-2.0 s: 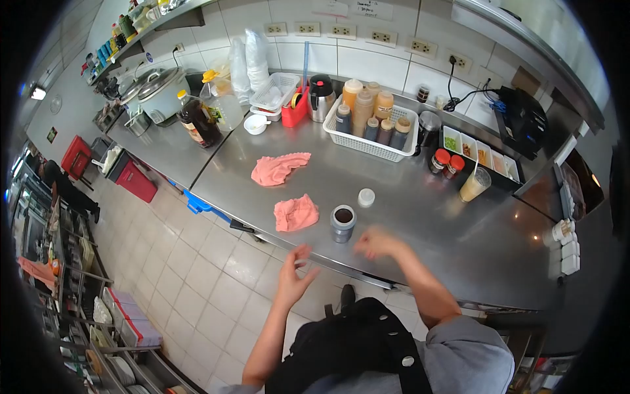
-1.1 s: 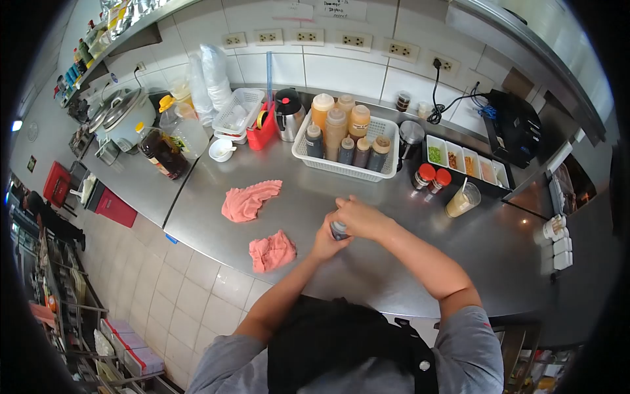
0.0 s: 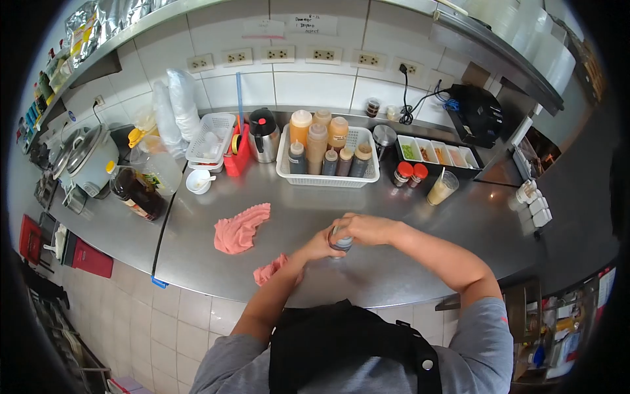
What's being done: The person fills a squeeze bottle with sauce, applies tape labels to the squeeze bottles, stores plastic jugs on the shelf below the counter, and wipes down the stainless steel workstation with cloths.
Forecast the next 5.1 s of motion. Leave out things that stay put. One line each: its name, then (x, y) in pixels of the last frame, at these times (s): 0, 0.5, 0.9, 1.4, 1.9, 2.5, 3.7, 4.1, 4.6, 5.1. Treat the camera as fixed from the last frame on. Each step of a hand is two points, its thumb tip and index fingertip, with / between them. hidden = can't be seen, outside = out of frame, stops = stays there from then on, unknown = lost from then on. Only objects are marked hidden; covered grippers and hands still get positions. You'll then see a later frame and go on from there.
small squeeze bottle of dark sauce: (340, 243) (342, 242) (340, 242) (349, 236) (392, 122) (354, 146) stops
small white nozzle cap: (342, 237) (342, 234) (342, 235) (355, 227) (401, 113) (357, 138) stops
small crumpled pink cloth: (271, 270) (271, 270) (271, 270) (271, 270) (283, 274) (296, 252) (323, 263) stops
large orange-stained squeeze bottle: (338, 134) (338, 134) (338, 134) (338, 134) (338, 134) (338, 134) (338, 134) (340, 136) (341, 141) (377, 133)
large translucent nozzle cap: (339, 123) (339, 123) (339, 123) (339, 123) (339, 123) (339, 123) (339, 123) (340, 126) (339, 129) (358, 107)
left hand: (345, 254)/(345, 228) (345, 257)/(344, 232) (345, 256)/(346, 229) (360, 250)/(348, 222) (291, 279)/(286, 264) (309, 259)/(303, 241) (335, 150)/(343, 138) (337, 134)/(346, 119) (347, 136)/(340, 122) (376, 119)/(368, 94)
right hand: (349, 241)/(335, 240) (330, 234)/(350, 226) (341, 244)/(346, 223) (346, 231)/(362, 216) (394, 115)/(407, 106) (359, 134)/(364, 133) (560, 290)/(571, 290) (558, 283)/(569, 273) (544, 241)/(533, 240) (376, 166)/(398, 136)

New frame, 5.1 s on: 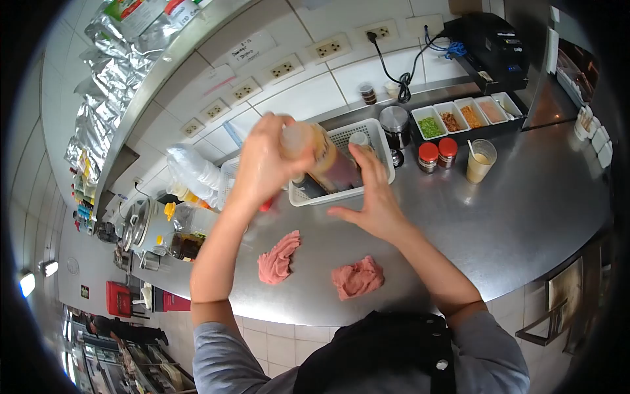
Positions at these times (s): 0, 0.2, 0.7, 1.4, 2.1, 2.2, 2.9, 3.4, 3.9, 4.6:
small crumpled pink cloth: (357, 278) (357, 278) (357, 278) (357, 278) (357, 278) (351, 280) (378, 271) (337, 283) (346, 288) (346, 288)
large orange-stained squeeze bottle: (328, 161) (328, 227) (302, 269) (313, 237) (318, 243) stops
large translucent nozzle cap: (295, 139) (305, 219) (283, 254) (278, 257) (268, 241) (260, 256) (297, 252) (297, 252) (297, 252) hidden
grayish labeled jug with yellow lid: hidden hidden hidden hidden hidden hidden hidden hidden (275, 316) (288, 296)
left hand: (309, 152)/(291, 125) (317, 228)/(298, 198) (307, 264)/(285, 223) (265, 263)/(258, 248) (274, 234)/(265, 237) (264, 249)/(261, 252) (334, 292)/(322, 282) (330, 364)/(324, 357) (318, 378)/(318, 381) (349, 361)/(348, 361)
right hand: (337, 202)/(353, 155) (327, 258)/(324, 213) (306, 294)/(300, 260) (309, 256)/(315, 227) (323, 264)/(330, 233) (339, 275)/(342, 252) (371, 281)/(370, 275) (326, 308)/(323, 300) (313, 341)/(306, 333) (293, 294)/(296, 281)

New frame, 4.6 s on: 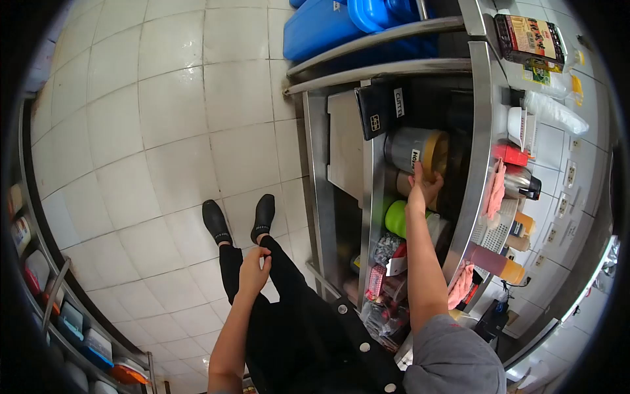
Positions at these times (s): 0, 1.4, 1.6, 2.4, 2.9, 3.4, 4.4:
plastic jug of red sauce: hidden (443, 152) (443, 152) (430, 160) (424, 164) (419, 161) (385, 171)
round mustard-yellow jug lid: hidden hidden hidden hidden hidden (444, 168) (399, 181)
grayish labeled jug with yellow lid: (415, 151) (449, 111) (449, 111) hidden hidden hidden hidden
labeled jug of brown sauce with yellow lid: (407, 184) (419, 182) (419, 179) (429, 115) (429, 115) (429, 115) hidden
black case labeled CUTTER: (384, 107) (384, 107) (384, 107) (368, 143) (367, 137) (374, 117) (394, 119)
left hand: (269, 258)/(266, 253) (300, 204)/(297, 200) (364, 129)/(348, 112) (355, 170)/(344, 157) (350, 157)/(340, 146) (352, 127)/(332, 115) (366, 166)/(350, 147)
right hand: (418, 162)/(434, 170) (426, 183)/(443, 184) (426, 180)/(441, 180) (442, 143)/(460, 137) (445, 159)/(456, 160) (438, 172)/(447, 173) (407, 197)/(396, 186)

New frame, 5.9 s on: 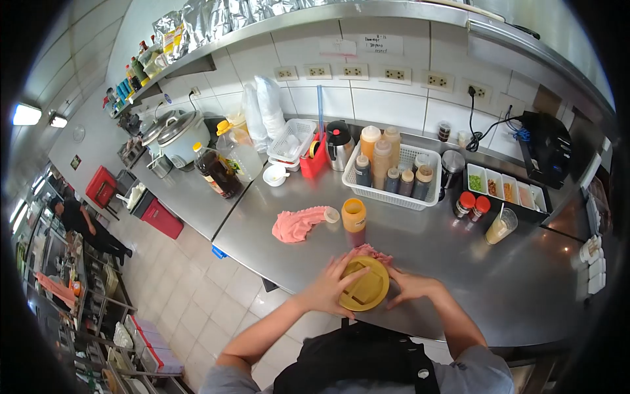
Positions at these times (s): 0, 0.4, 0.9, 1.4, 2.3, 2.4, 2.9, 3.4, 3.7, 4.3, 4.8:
plastic jug of red sauce: (363, 289) (364, 283) (353, 278) (345, 270) (340, 267) (342, 267) (336, 268) (339, 270) (331, 268) (341, 272) (336, 270)
round mustard-yellow jug lid: (362, 284) (362, 277) (351, 273) (341, 263) (336, 260) (338, 260) (331, 261) (335, 262) (326, 261) (339, 265) (279, 238)
left hand: (353, 317)/(368, 267) (364, 306)/(363, 266) (348, 301)/(355, 258) (351, 287)/(337, 249) (344, 284)/(331, 245) (342, 289)/(337, 247) (355, 279)/(325, 249) (342, 292)/(336, 251) (350, 280)/(319, 250) (353, 295)/(339, 252) (262, 247)/(280, 233)
right hand: (384, 306)/(377, 263) (363, 308)/(365, 260) (366, 298)/(364, 251) (355, 300)/(371, 254) (366, 270)/(362, 243) (363, 265)/(354, 242) (364, 300)/(361, 267) (364, 276)/(353, 249) (362, 304)/(357, 272) (371, 253)/(357, 248) (367, 260)/(364, 251)

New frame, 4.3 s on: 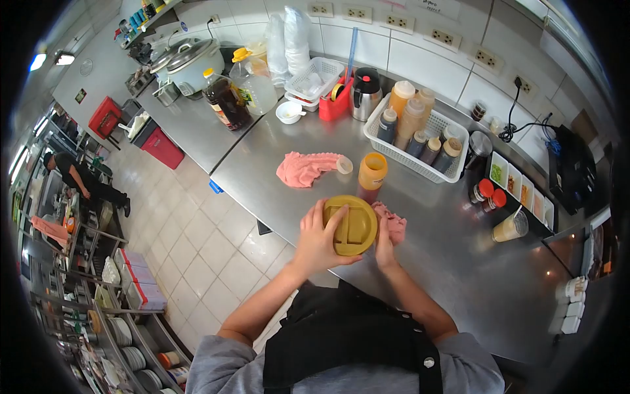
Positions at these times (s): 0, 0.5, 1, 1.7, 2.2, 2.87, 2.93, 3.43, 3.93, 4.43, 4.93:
plastic jug of red sauce: (348, 232) (342, 229) (355, 238) (428, 171) (422, 153) (414, 145) (413, 145) stops
round mustard-yellow jug lid: (348, 226) (287, 183) (299, 210) (312, 213) stops
left hand: (357, 261)/(352, 212) (266, 191)/(289, 177) (276, 218)/(287, 216) (296, 227)/(298, 225) stops
right hand: (383, 218)/(369, 208) (378, 225)/(375, 214) (385, 233)/(377, 220) (462, 160)/(453, 153) (450, 138)/(448, 129) (443, 128)/(440, 118) (443, 129)/(440, 118) (439, 126)/(435, 115) (440, 125)/(435, 114) (440, 121)/(436, 111) (440, 119)/(436, 108)

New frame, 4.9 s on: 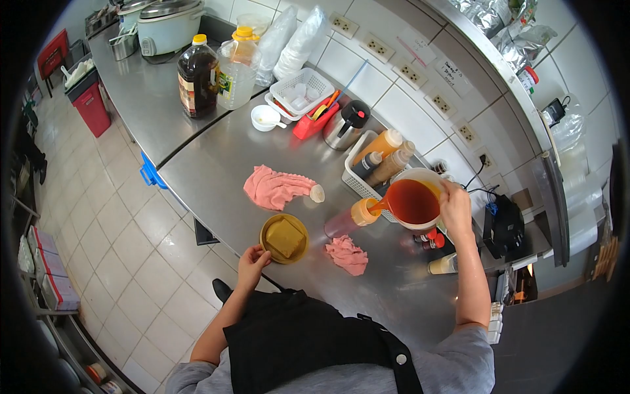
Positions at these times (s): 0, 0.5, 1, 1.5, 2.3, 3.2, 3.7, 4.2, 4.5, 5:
plastic jug of red sauce: (415, 200) (418, 200) (416, 199) (414, 200) (412, 205) (407, 206) (408, 208) (407, 209) (406, 221) (353, 269)
round mustard-yellow jug lid: (285, 238) (285, 238) (284, 238) (284, 238) (284, 238) (284, 238) (284, 238) (285, 239) (284, 239) (270, 234)
left hand: (267, 252)/(265, 246) (268, 252)/(265, 246) (267, 252)/(265, 246) (268, 252)/(265, 246) (268, 252)/(265, 246) (268, 252)/(265, 246) (267, 253)/(265, 246) (267, 253)/(265, 246) (267, 253)/(265, 247) (260, 255)/(252, 246)
right hand: (448, 192)/(444, 181) (450, 192)/(446, 180) (448, 191)/(444, 180) (447, 191)/(442, 180) (441, 197)/(437, 190) (436, 200)/(433, 190) (436, 202)/(434, 190) (434, 205)/(432, 192) (434, 220)/(431, 211) (383, 264)/(374, 252)

